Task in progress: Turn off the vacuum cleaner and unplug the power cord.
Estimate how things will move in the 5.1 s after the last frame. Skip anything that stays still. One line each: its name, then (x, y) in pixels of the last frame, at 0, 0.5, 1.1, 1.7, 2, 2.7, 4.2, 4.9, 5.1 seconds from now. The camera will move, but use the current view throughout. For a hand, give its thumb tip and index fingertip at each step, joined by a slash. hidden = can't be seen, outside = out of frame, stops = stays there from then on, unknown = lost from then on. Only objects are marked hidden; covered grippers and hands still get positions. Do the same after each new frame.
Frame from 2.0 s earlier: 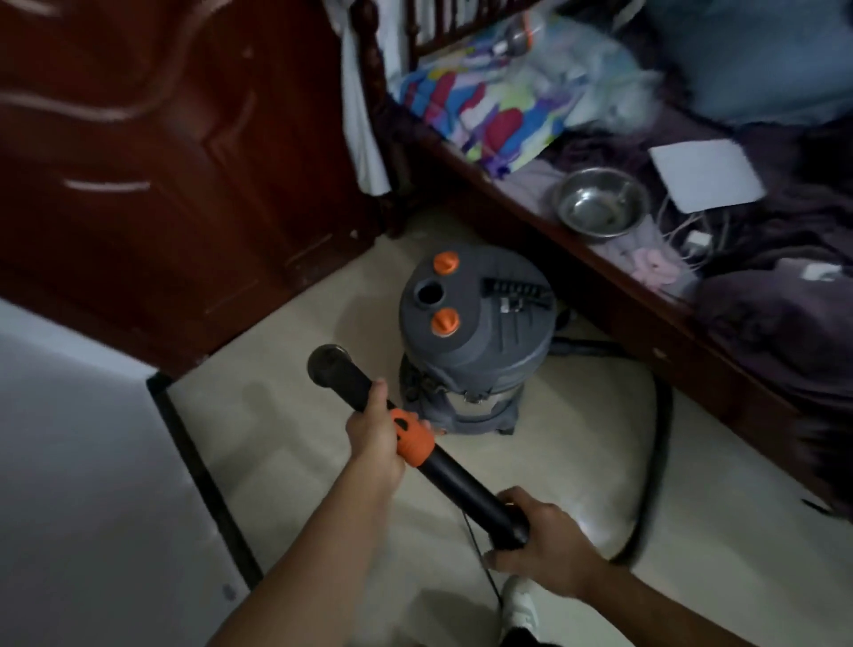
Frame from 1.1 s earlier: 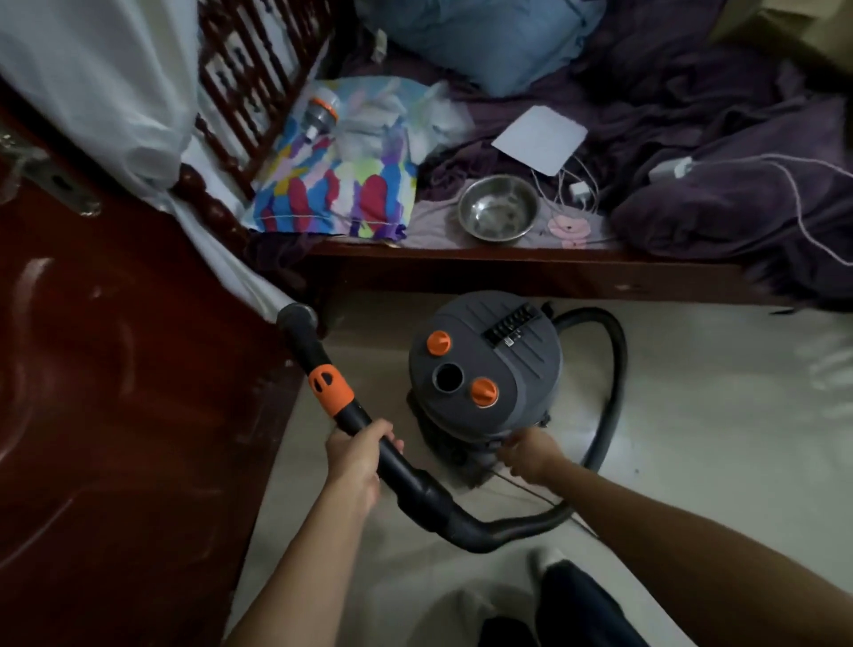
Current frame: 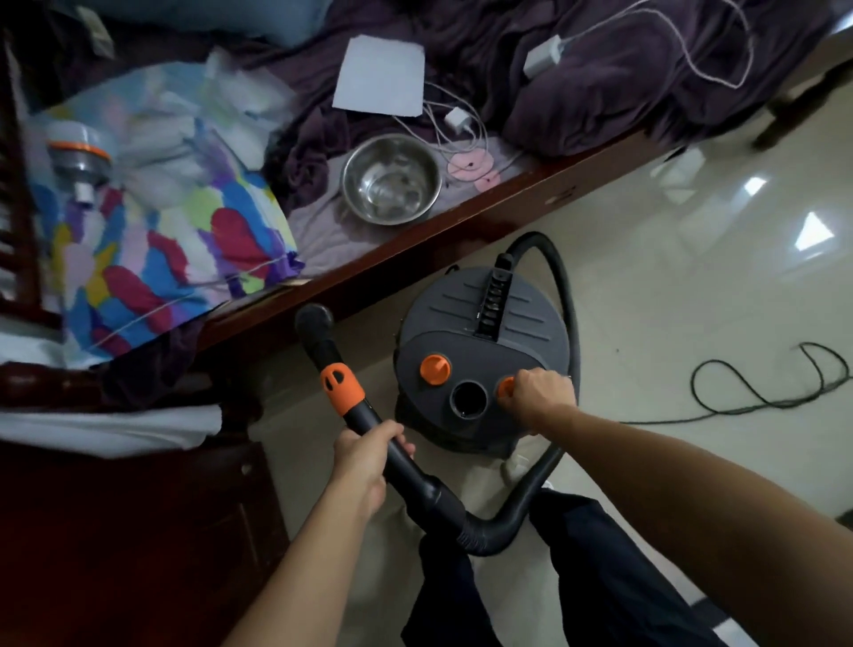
black vacuum hose with orange-collared nozzle: (424, 496) (371, 505) (369, 496) (449, 369) (487, 233) (490, 188) (537, 282) (523, 282) (520, 281)
left hand: (400, 431)/(386, 432) (352, 438)/(338, 436) (368, 426)/(359, 416) (474, 279)/(496, 353) (419, 284)/(474, 346) (301, 311)/(339, 353) (508, 255)/(503, 254) (502, 273)/(499, 262) (499, 269)/(491, 259)
right hand: (508, 383)/(519, 396) (427, 366)/(446, 382) (452, 345)/(457, 325) (591, 262)/(603, 248) (689, 230)/(703, 227) (595, 352)/(623, 352) (590, 329)/(590, 344) (535, 281)/(537, 286) (539, 287)/(529, 299)

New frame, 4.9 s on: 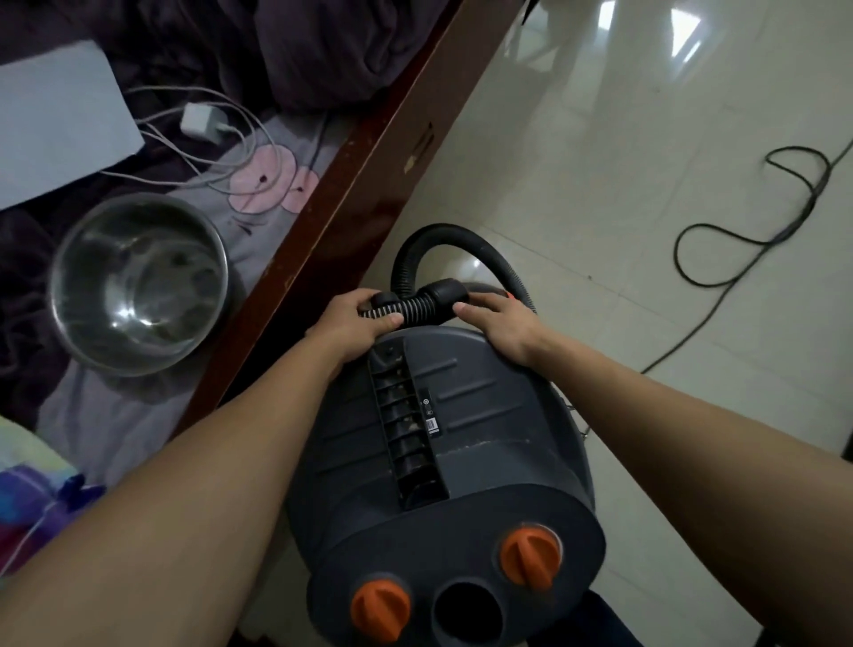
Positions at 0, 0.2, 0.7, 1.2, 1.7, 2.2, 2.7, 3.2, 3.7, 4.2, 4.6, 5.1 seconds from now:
black vacuum hose with orange-collared nozzle: (440, 299) (436, 304) (418, 318) stops
black power cord with plug: (757, 243) (757, 243) (757, 243) (757, 243) (757, 243) (757, 243) (757, 243) (757, 243) (757, 243) (757, 243) outside outside
left hand: (403, 316)/(390, 297) (394, 315)/(376, 301) (420, 518)/(412, 469) outside unknown
right hand: (455, 303)/(462, 298) (466, 314)/(462, 332) (593, 521)/(599, 518) outside unknown

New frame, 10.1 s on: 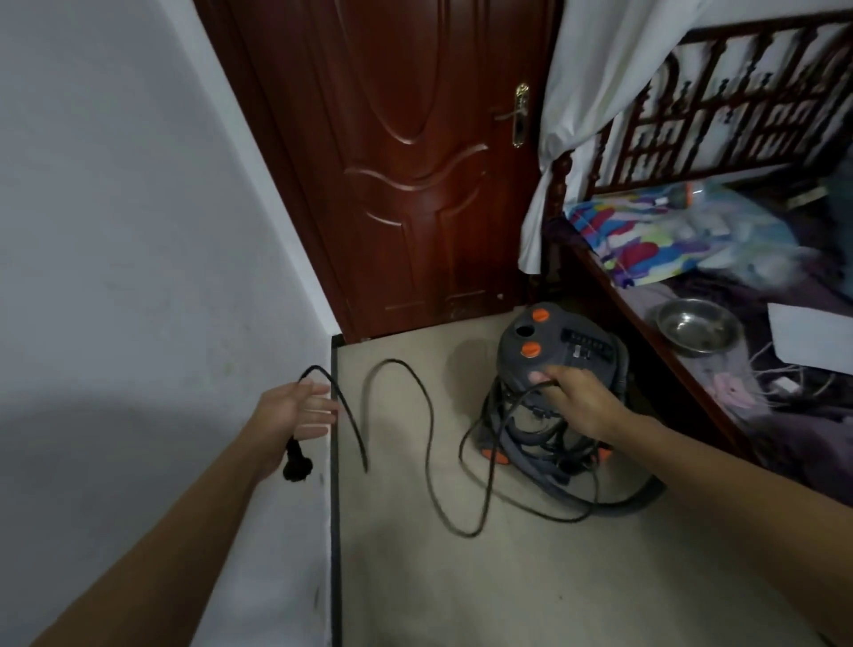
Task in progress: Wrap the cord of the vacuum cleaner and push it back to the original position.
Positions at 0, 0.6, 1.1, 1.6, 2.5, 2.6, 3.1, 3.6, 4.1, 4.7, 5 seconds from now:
black power cord with plug: (426, 427) (427, 296) (429, 283) (485, 235) (465, 133) (474, 118) (522, 122) (525, 184) (524, 207) (503, 241) (496, 230)
left hand: (311, 382)/(329, 395) (438, 312)/(449, 321) (409, 241)/(398, 255) (444, 193)/(443, 201) (486, 84)/(468, 96) (490, 63)/(472, 78) (508, 42)/(492, 56) (542, 178)/(544, 176) (537, 199)/(542, 194) (528, 214)/(521, 212) (529, 193)/(518, 195)
right hand: (530, 374)/(552, 400) (496, 228)/(503, 260) (575, 311)/(581, 304) (578, 313)/(582, 324) (484, 269)/(520, 259) (465, 263)/(502, 259) (549, 350)/(573, 363) (527, 222)/(532, 222) (525, 211)/(529, 221) (541, 315)/(552, 321) (577, 245)/(589, 257)

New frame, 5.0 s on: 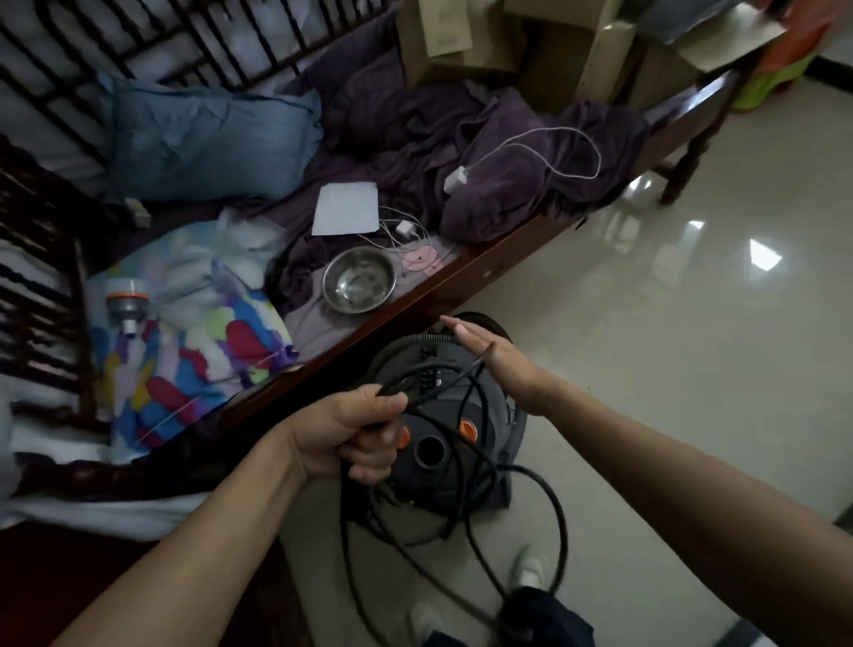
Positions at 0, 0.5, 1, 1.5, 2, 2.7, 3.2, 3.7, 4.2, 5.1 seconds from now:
gray canister vacuum cleaner: (440, 424) (440, 424) (440, 424) (442, 432) (507, 417) (624, 355) (681, 292) (741, 233) (820, 178) (823, 112)
black vacuum hose with orange-collared nozzle: (440, 336) (440, 336) (440, 336) (470, 343) (536, 334) (687, 291) (739, 235) (805, 184) outside (801, 68)
black power cord with plug: (446, 487) (473, 492) (430, 393) (429, 396) (506, 386) (660, 323) (727, 242) (806, 170) outside outside
left hand: (410, 402)/(389, 441) (420, 443)/(416, 432) (376, 385)/(373, 385) (398, 390)/(384, 379) (473, 368)/(464, 360) (634, 287)/(617, 292) (704, 211)/(688, 218) (786, 142)/(767, 149) outside/(852, 88) outside
right hand: (454, 324)/(435, 321) (519, 479)/(529, 469) (475, 365)/(485, 363) (466, 390)/(490, 376) (550, 384)/(573, 381) (715, 331)/(736, 339) (783, 247)/(801, 255) outside outside outside

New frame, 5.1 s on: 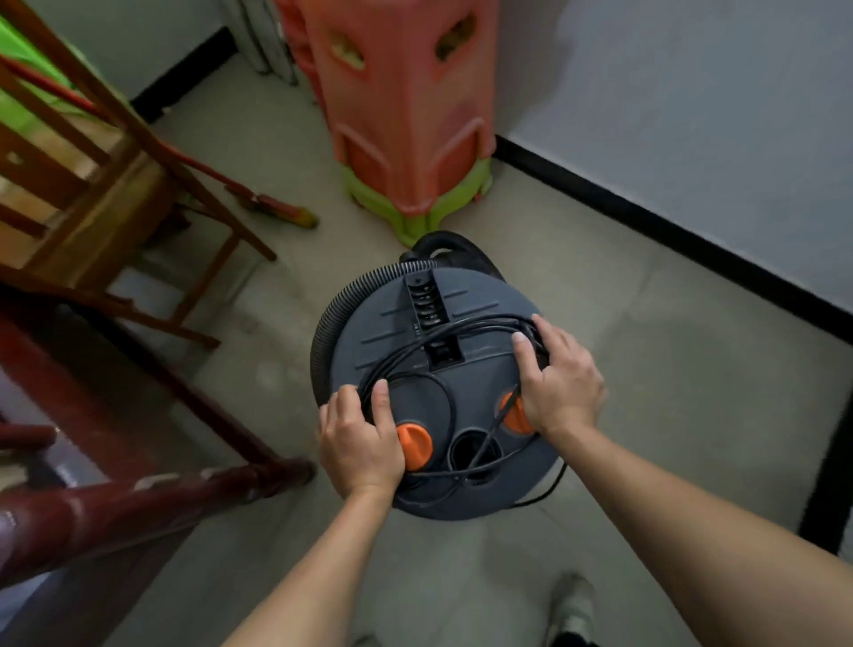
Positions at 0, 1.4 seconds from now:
gray canister vacuum cleaner: (441, 390) (168, 247)
black vacuum hose with orange-collared nozzle: (420, 260) (75, 175)
black power cord with plug: (450, 383) (164, 247)
left hand: (379, 383)/(368, 409) (78, 283)/(104, 308)
right hand: (521, 332)/(533, 314) (180, 182)/(206, 177)

